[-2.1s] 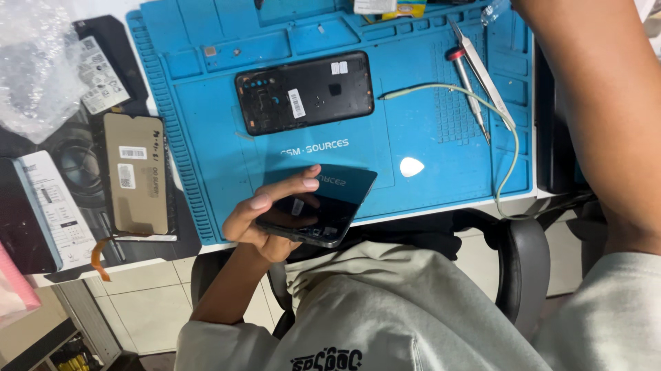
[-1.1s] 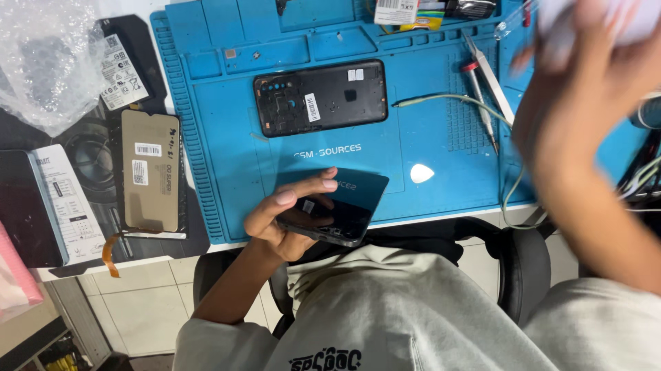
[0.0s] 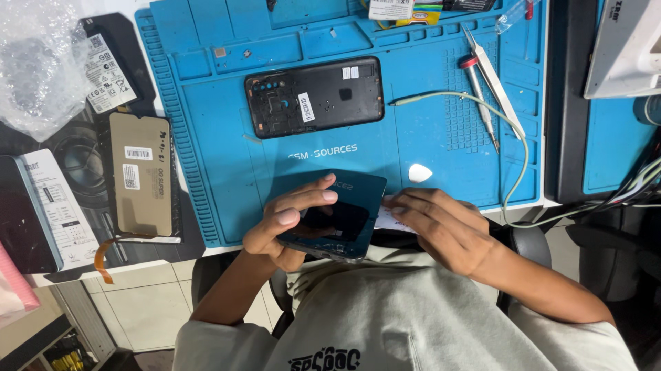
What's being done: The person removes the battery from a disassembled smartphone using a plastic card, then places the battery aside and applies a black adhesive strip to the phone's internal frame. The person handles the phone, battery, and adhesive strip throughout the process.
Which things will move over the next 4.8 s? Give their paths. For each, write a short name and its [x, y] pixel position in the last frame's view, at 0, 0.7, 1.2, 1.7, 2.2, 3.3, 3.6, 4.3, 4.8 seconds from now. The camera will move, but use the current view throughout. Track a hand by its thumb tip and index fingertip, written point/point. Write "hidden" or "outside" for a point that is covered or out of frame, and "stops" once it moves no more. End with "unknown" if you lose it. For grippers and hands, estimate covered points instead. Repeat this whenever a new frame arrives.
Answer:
opened smartphone: [335, 214] [337, 211] [335, 207] [333, 201] [331, 191] [334, 207] stops
white plastic card: [395, 216] [398, 210] [398, 205] [399, 202] [405, 194] [408, 207] [402, 209] [402, 209] [396, 214]
left hand: [311, 217]/[290, 214] [326, 214]/[297, 197] [329, 210]/[296, 192] [334, 183]/[318, 189] [333, 175]/[316, 196] [324, 208]/[298, 195] [325, 209]/[302, 196] [318, 201]/[300, 184] [319, 202]/[300, 182]
right hand: [407, 209]/[403, 201] [409, 204]/[410, 197] [397, 196]/[401, 187] [410, 192]/[404, 183] [400, 183]/[400, 177] [401, 206]/[406, 188] [393, 205]/[396, 188] [393, 205]/[401, 189] [389, 202]/[394, 194]

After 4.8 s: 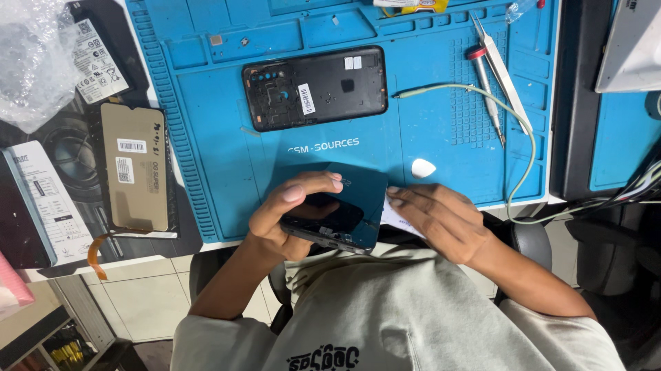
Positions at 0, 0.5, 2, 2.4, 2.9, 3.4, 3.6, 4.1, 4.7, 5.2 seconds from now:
opened smartphone: [337, 208] [337, 205] [332, 197] [333, 182] [322, 201] [334, 192] [347, 173] [399, 88] [406, 78] [409, 75]
white plastic card: [401, 215] [403, 222] [420, 225] [433, 143] [374, 174] [389, 165] [399, 149] [458, 100] [462, 84] [463, 86]
silver battery with yellow edges: hidden hidden hidden [357, 203] [347, 211] [338, 218] [344, 204] [354, 193] [347, 230] [336, 226]
left hand: [320, 201]/[301, 184] [321, 200]/[301, 181] [339, 182]/[319, 180] [349, 178]/[335, 189] [342, 196]/[317, 204] [350, 218]/[335, 216] [350, 220]/[312, 204] [351, 228]/[346, 226] [330, 278]/[326, 272] [324, 279]/[316, 276]
right hand: [393, 202]/[400, 195] [391, 212]/[395, 197] [407, 227]/[422, 207] [408, 176]/[414, 145] [365, 209]/[362, 181] [372, 199]/[371, 170] [377, 184]/[381, 154] [411, 118]/[417, 120] [430, 82]/[423, 78] [433, 77]/[422, 76]

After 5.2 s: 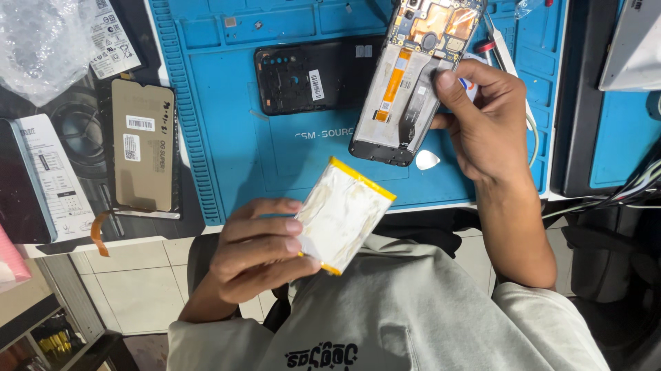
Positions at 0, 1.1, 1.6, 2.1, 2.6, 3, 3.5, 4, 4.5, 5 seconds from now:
opened smartphone: [417, 70] [444, 75] [455, 118] [467, 134] [409, 152] [382, 146] [382, 147] [382, 145] [382, 144] [374, 145]
white plastic card: [470, 82] [512, 56] [541, 100] [541, 160] [489, 137] [528, 171] [486, 172] [487, 162] [494, 164] [494, 189]
silver battery with yellow edges: [341, 215] [300, 173] [265, 167] [268, 168] [266, 174] stops
left hand: [326, 267]/[319, 264] [286, 194]/[279, 199] [243, 180]/[238, 186] [232, 191]/[241, 185] [382, 279]/[359, 158] [392, 233]/[369, 161] [391, 241]/[362, 182] stops
right hand: [441, 73]/[430, 71] [490, 80]/[463, 79] [510, 140]/[482, 130] [529, 160]/[493, 148] [461, 167]/[448, 153] [441, 190]/[472, 165] [405, 209]/[422, 194] [415, 202]/[433, 197] [421, 193]/[432, 194] [425, 201]/[435, 206]

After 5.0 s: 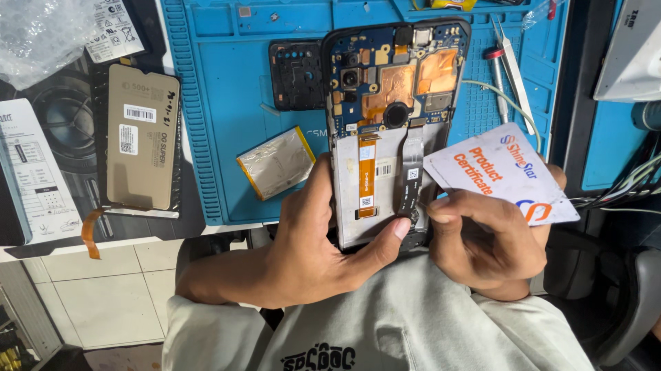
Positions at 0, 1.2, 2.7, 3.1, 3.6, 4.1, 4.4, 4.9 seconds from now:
opened smartphone: [390, 134] [384, 136] [402, 154] [400, 154] [406, 161] [402, 163] stops
white plastic card: [502, 177] [511, 173] [491, 140] [489, 142] [494, 149] stops
left hand: [403, 228]/[376, 166] [393, 217]/[371, 162] [396, 232]/[376, 173] [395, 234]/[376, 177] [401, 237]/[378, 187] [397, 242]/[377, 174] [399, 241]/[381, 181] [394, 239]/[386, 164]
right hand: [435, 192]/[446, 196] [469, 201]/[478, 200] [428, 196]/[465, 137] [437, 209]/[467, 144] [425, 207]/[466, 143] [435, 209]/[461, 147] [430, 213]/[463, 145] [444, 208]/[461, 144]

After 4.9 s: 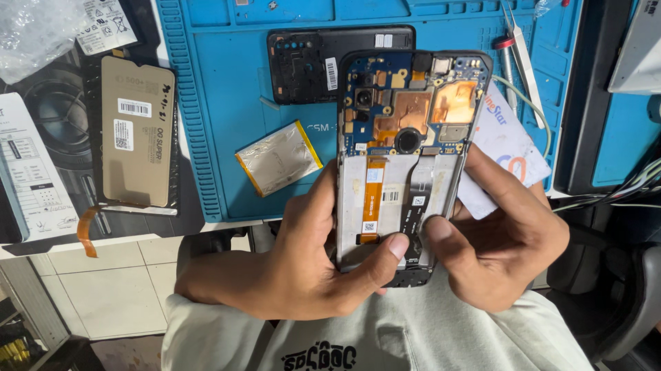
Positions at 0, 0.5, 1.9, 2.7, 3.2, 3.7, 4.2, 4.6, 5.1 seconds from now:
opened smartphone: [405, 163] [400, 160] [407, 159] [400, 139] [382, 121] [376, 132] [373, 139] [369, 137] [362, 138]
white plastic card: [502, 153] [494, 154] [561, 202] [471, 191] [484, 63] stops
left hand: [397, 244]/[390, 164] [398, 240]/[386, 160] [393, 230]/[403, 147] [395, 186]/[385, 132] [391, 175]/[370, 135] [384, 182]/[354, 147] [380, 190]/[356, 151] [379, 190]/[352, 151] [374, 191]/[347, 149]
right hand: [449, 211]/[469, 143] [452, 228]/[468, 149] [529, 198]/[641, 176] [456, 191]/[504, 146] [452, 124]/[475, 98] [400, 169]/[405, 164] [404, 190]/[393, 180] [396, 179]/[393, 177] [390, 178]/[396, 182]

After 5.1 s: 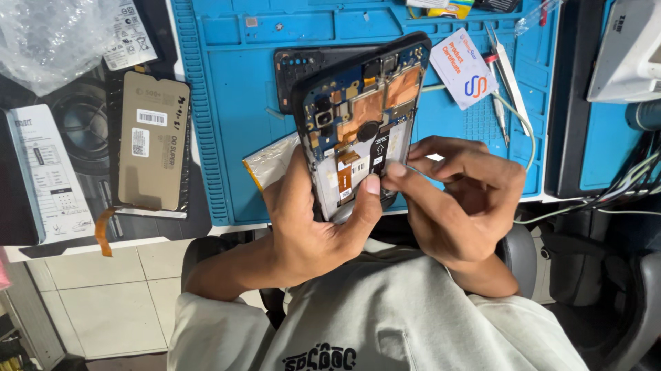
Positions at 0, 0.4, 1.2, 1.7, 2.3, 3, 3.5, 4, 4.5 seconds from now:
opened smartphone: [360, 134] [351, 131] [361, 132] [359, 117] [345, 104] [359, 117] [347, 107] [334, 103] [343, 112]
left hand: [372, 182]/[347, 143] [367, 179]/[337, 135] [372, 181]/[344, 156] [374, 163]/[345, 139] [365, 149]/[337, 117] [371, 161]/[345, 135] [363, 150]/[337, 119] [352, 147]/[326, 114] [358, 158]/[328, 118]
right hand: [386, 174]/[391, 174] [383, 179]/[392, 176] [385, 162]/[394, 153] [386, 156]/[392, 146] [386, 158]/[388, 155] [386, 159]/[396, 155] [394, 145]/[391, 141] [391, 158]/[388, 163] [371, 170]/[389, 160]

